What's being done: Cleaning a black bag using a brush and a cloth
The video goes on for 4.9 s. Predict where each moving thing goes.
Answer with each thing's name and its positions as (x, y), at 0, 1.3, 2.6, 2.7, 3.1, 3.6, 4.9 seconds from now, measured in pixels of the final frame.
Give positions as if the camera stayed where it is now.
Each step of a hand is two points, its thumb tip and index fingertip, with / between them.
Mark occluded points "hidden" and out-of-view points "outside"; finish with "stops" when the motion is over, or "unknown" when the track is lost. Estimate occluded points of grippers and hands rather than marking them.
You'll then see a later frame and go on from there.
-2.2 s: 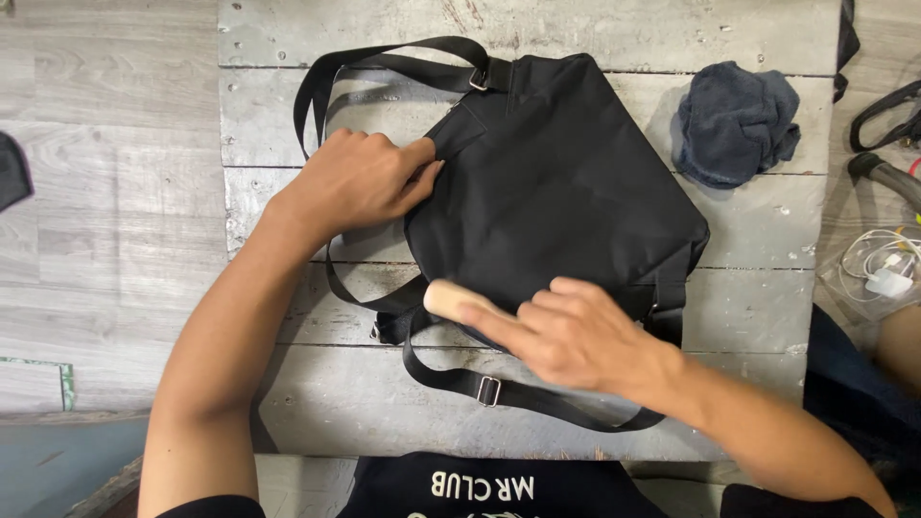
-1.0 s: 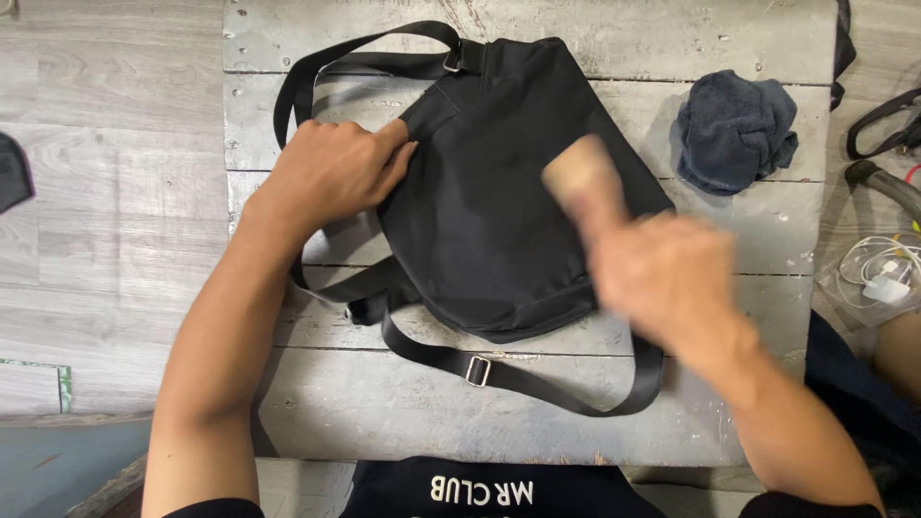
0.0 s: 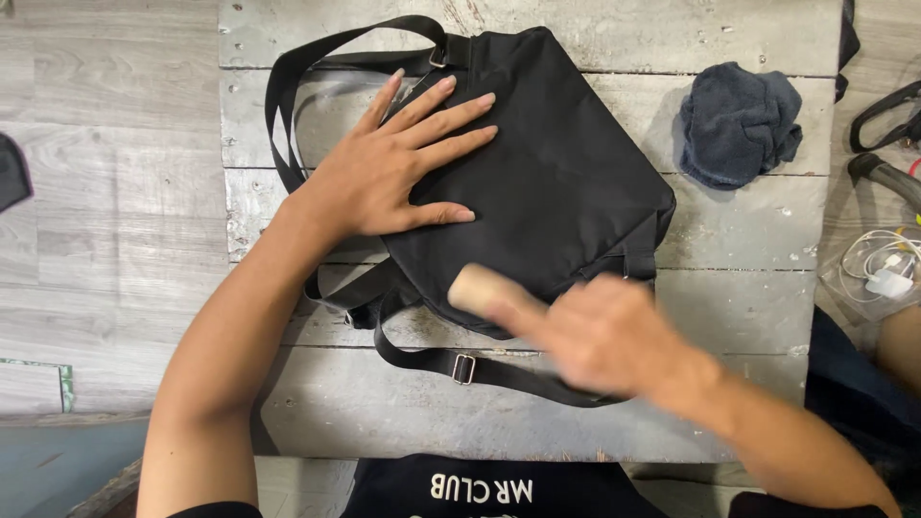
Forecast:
wooden-handled brush: (514, 307) (597, 245) (524, 285) (526, 289) (535, 340) (547, 350) (547, 350)
dark blue-grey cloth: (738, 125) (738, 125) (738, 125) (738, 125) (738, 125) (738, 125) (450, 256)
left hand: (472, 215)/(494, 127) (461, 189)/(473, 108) (472, 246)/(506, 171) (494, 333)/(520, 260) (480, 203)/(490, 144) (467, 180)/(475, 109) (453, 152)/(469, 92)
right hand: (546, 315)/(491, 301) (602, 252)/(569, 210) (528, 299)/(527, 259) (522, 298)/(520, 260) (541, 349)/(544, 326) (680, 124)/(772, 49) (458, 252)/(431, 245)

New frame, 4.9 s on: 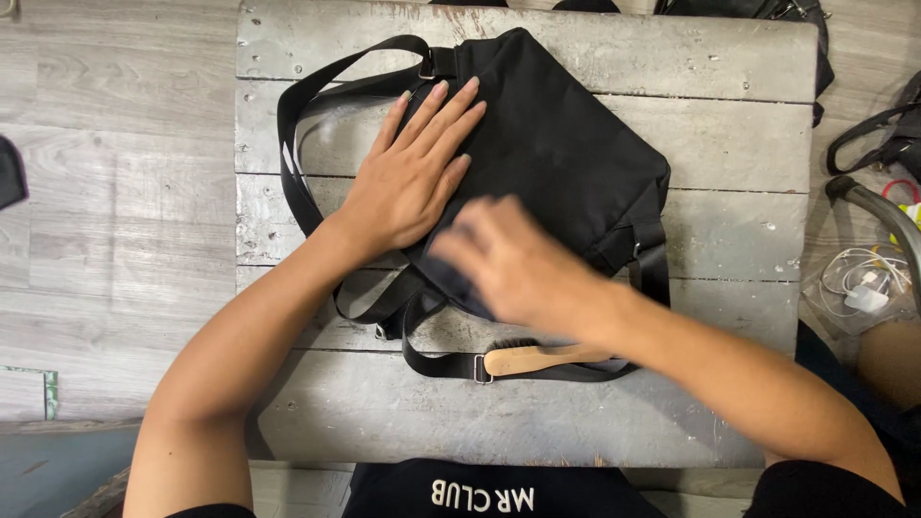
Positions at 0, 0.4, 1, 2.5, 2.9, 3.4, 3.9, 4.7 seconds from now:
black fabric backpack: (530, 173) (531, 173) (548, 174) (567, 170) stops
wooden-handled brush: (548, 357) (548, 357) (548, 357) (548, 357) (548, 357) (548, 357) (548, 357) (577, 324)
dark blue-grey cloth: (463, 259) (509, 147) (514, 155) (506, 233) (628, 210) (648, 140) (755, 156) (764, 163)
left hand: (466, 162)/(482, 107) (450, 168)/(480, 105) (429, 161)/(441, 85) (461, 165)/(502, 117) (458, 161)/(499, 116) (464, 159)/(501, 116) stops
right hand: (468, 257)/(443, 249) (492, 167)/(490, 129) (524, 167)/(495, 124) (535, 255)/(481, 234) (669, 221)/(595, 218) (664, 150)/(629, 110) (728, 187)/(752, 132) (564, 348)/(579, 314)

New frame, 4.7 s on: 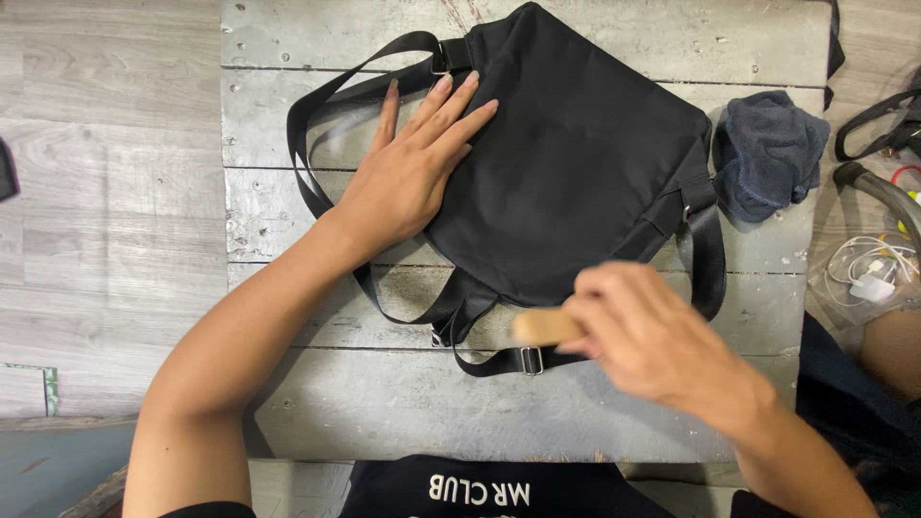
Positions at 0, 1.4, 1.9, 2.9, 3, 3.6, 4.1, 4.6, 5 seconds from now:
wooden-handled brush: (573, 325) (557, 203) (539, 225) (525, 254) (588, 177) (577, 220) (547, 281) (615, 187) (557, 271)
left hand: (458, 149)/(493, 104) (478, 173)/(511, 135) (476, 173)/(512, 133) (479, 172)/(514, 133) (476, 173)/(511, 134) (479, 173)/(514, 131) (489, 186)/(511, 129) (467, 180)/(490, 123) (467, 174)/(492, 120)
right hand: (561, 347)/(577, 312) (541, 211)/(548, 164) (530, 234)/(514, 198) (532, 267)/(511, 234) (593, 188)/(594, 164) (576, 227)/(559, 188) (565, 285)/(531, 276) (615, 192)/(605, 160) (569, 275)/(532, 256)

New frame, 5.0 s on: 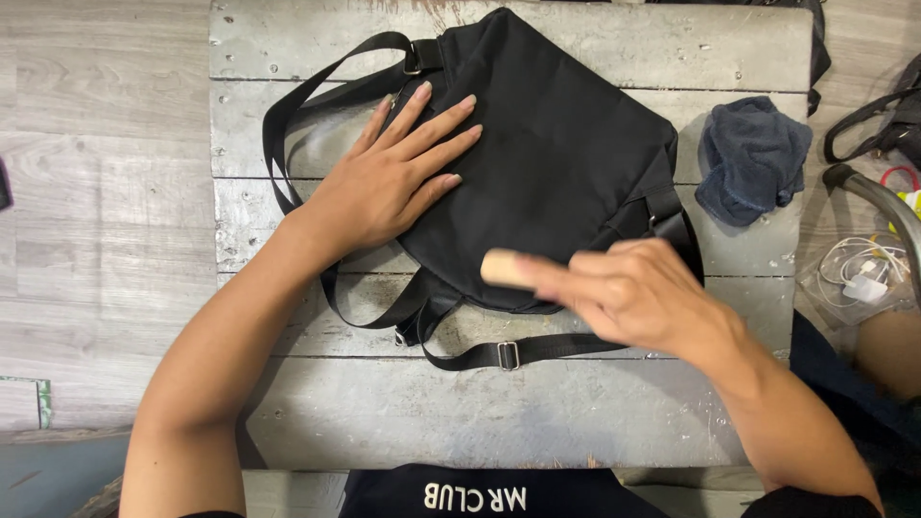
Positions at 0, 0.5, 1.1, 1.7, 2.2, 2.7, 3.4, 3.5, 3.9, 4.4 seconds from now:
black fabric backpack: (528, 161) (516, 160) (516, 159) (518, 160) (515, 160) (513, 159) (514, 163) (513, 165) (512, 174) (517, 187)
wooden-handled brush: (544, 278) (596, 204) (548, 284) (611, 203) (618, 204) (641, 172) (644, 150) (605, 198) (651, 159) (613, 185)
left hand: (454, 183)/(478, 129) (442, 180)/(465, 124) (442, 178)/(465, 123) (441, 175)/(466, 124) (439, 175)/(464, 125) (439, 175)/(464, 124) (444, 190)/(465, 127) (444, 190)/(465, 126) (443, 201)/(466, 134) (442, 219)/(469, 144)
right hand: (556, 282)/(519, 263) (586, 217)/(588, 173) (558, 289)/(523, 263) (611, 211)/(601, 166) (612, 215)/(609, 170) (643, 187)/(634, 152) (633, 156)/(641, 123) (631, 208)/(646, 240) (649, 158)/(651, 113) (606, 193)/(601, 141)

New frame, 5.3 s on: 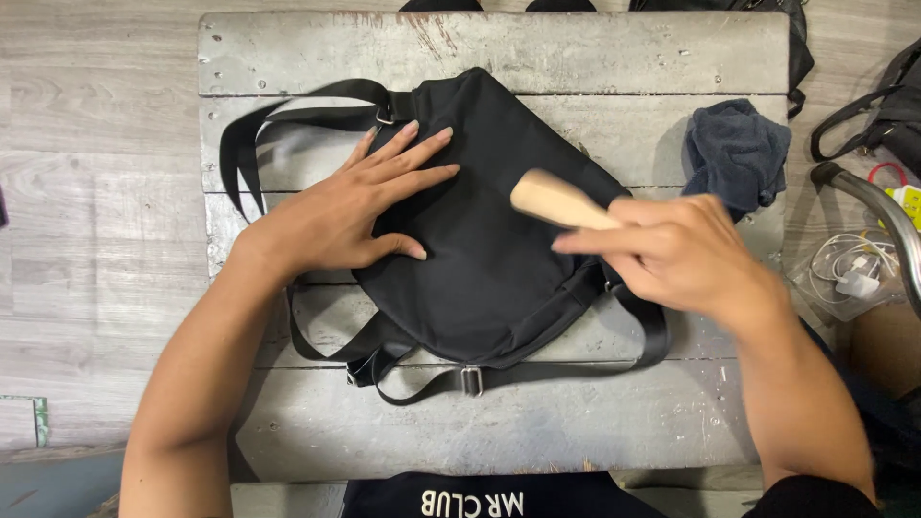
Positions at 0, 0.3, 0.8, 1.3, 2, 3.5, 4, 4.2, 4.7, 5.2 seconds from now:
black fabric backpack: (489, 219) (487, 221) (494, 224) (498, 228) (513, 237) (521, 259) stops
wooden-handled brush: (578, 211) (584, 195) (578, 168) (588, 164) (532, 231) (531, 217) (529, 214) (508, 276) (531, 183) (538, 165)
left hand: (428, 253)/(457, 168) (456, 256)/(472, 161) (474, 274)/(482, 159) (481, 281)/(483, 158) (487, 302)/(484, 155) (477, 334)/(475, 157) (478, 334)/(476, 158) (477, 332)/(474, 157) (461, 259)/(448, 130) (441, 236)/(451, 128)
right hand: (617, 215)/(569, 205) (582, 219)/(576, 169) (574, 177)/(567, 139) (579, 175)/(583, 140) (538, 239)/(505, 213) (544, 225)/(517, 199) (542, 220)/(512, 191) (519, 290)/(484, 261) (530, 195)/(515, 153) (541, 180)/(539, 136)

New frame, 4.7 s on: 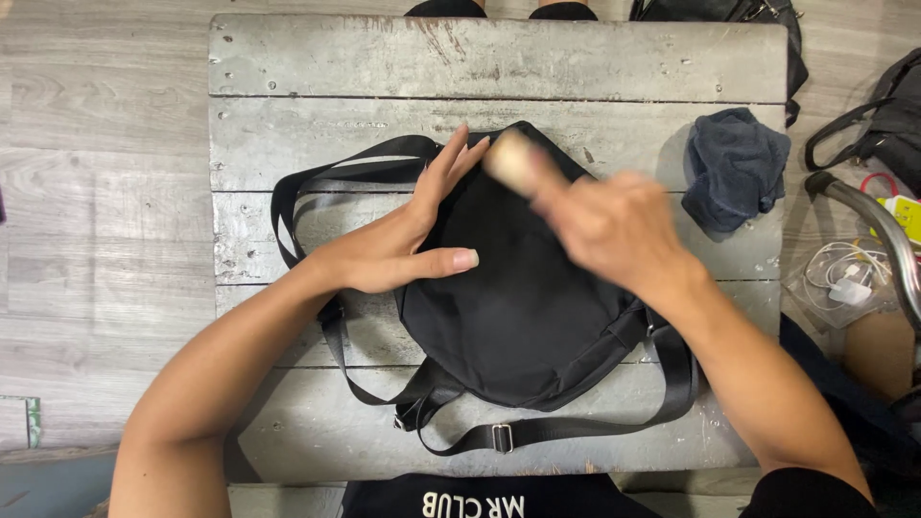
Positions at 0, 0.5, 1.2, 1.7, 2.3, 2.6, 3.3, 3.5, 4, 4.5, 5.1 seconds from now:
black fabric backpack: (530, 265) (529, 264) (532, 265) (534, 270) (545, 244) (544, 246) (545, 243) (533, 213) (529, 205) (524, 201) (518, 192)
wooden-handled brush: (541, 184) (548, 167) (503, 286) (517, 293) (518, 218) (491, 238) (475, 315) (519, 234) (497, 253) (501, 272) (522, 234)
left hand: (474, 258)/(463, 130) (456, 234)/(466, 128) (440, 208)/(483, 163) (474, 189)/(433, 151) (470, 166)/(420, 165) (466, 167)/(422, 167) (471, 164)/(418, 162) (451, 137)/(399, 141) (445, 130)/(394, 138) (440, 126)/(388, 125) (474, 179)/(494, 137)
right hand: (539, 196)/(526, 154) (550, 181)/(551, 138) (525, 275)/(493, 249) (531, 299)/(504, 272) (522, 224)/(511, 189) (498, 252)/(480, 223) (487, 327)/(460, 299) (526, 245)/(509, 214) (525, 246)/(485, 231) (516, 280)/(497, 258) (530, 233)/(509, 210)

